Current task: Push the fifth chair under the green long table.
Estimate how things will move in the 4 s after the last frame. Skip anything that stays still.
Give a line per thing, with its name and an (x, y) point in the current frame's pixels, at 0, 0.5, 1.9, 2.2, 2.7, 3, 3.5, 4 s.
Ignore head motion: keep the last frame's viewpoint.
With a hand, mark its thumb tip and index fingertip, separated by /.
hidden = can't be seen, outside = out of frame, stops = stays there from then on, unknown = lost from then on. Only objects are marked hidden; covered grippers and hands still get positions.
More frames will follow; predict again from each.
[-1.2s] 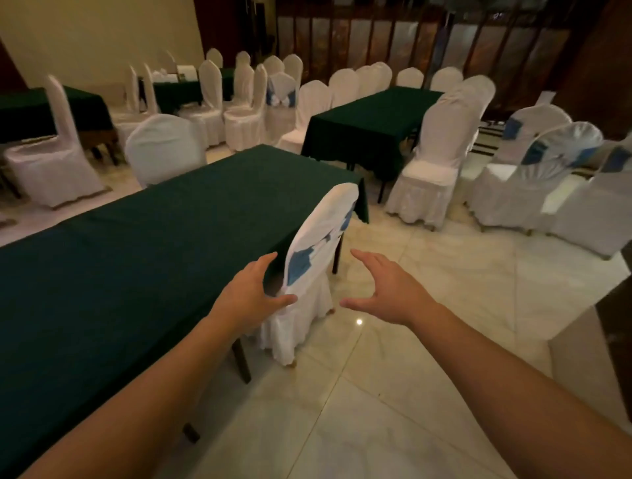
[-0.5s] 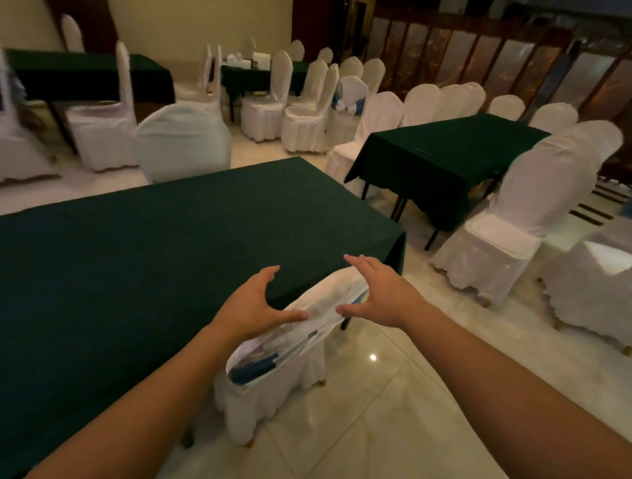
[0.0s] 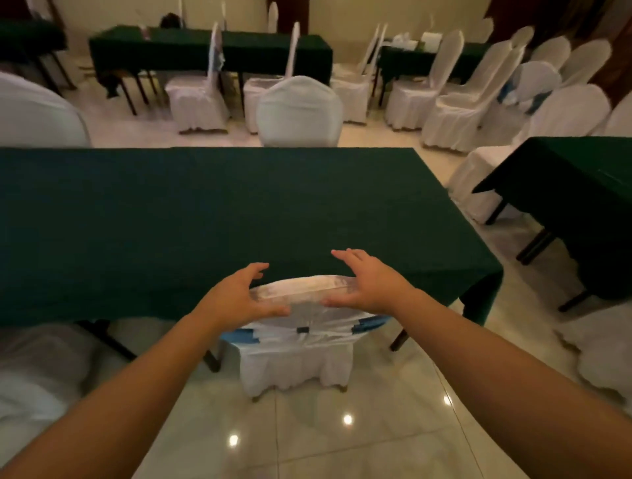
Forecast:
white-covered chair with blue sash: (299, 331) (300, 333) (337, 337) (341, 335) (340, 335) (328, 338) (326, 334) (322, 331)
left hand: (290, 312)/(269, 264) (257, 316)/(253, 301) (321, 318)/(315, 305) (326, 321)/(315, 305) (301, 326)/(301, 311) (281, 329)/(281, 312) (276, 322)/(276, 306) (267, 317)/(269, 301)
right hand: (321, 301)/(333, 251) (355, 308)/(354, 291) (413, 307)/(412, 299) (420, 315)/(418, 296) (442, 310)/(434, 305) (423, 306)/(415, 304) (417, 304)/(407, 302) (411, 301)/(403, 301)

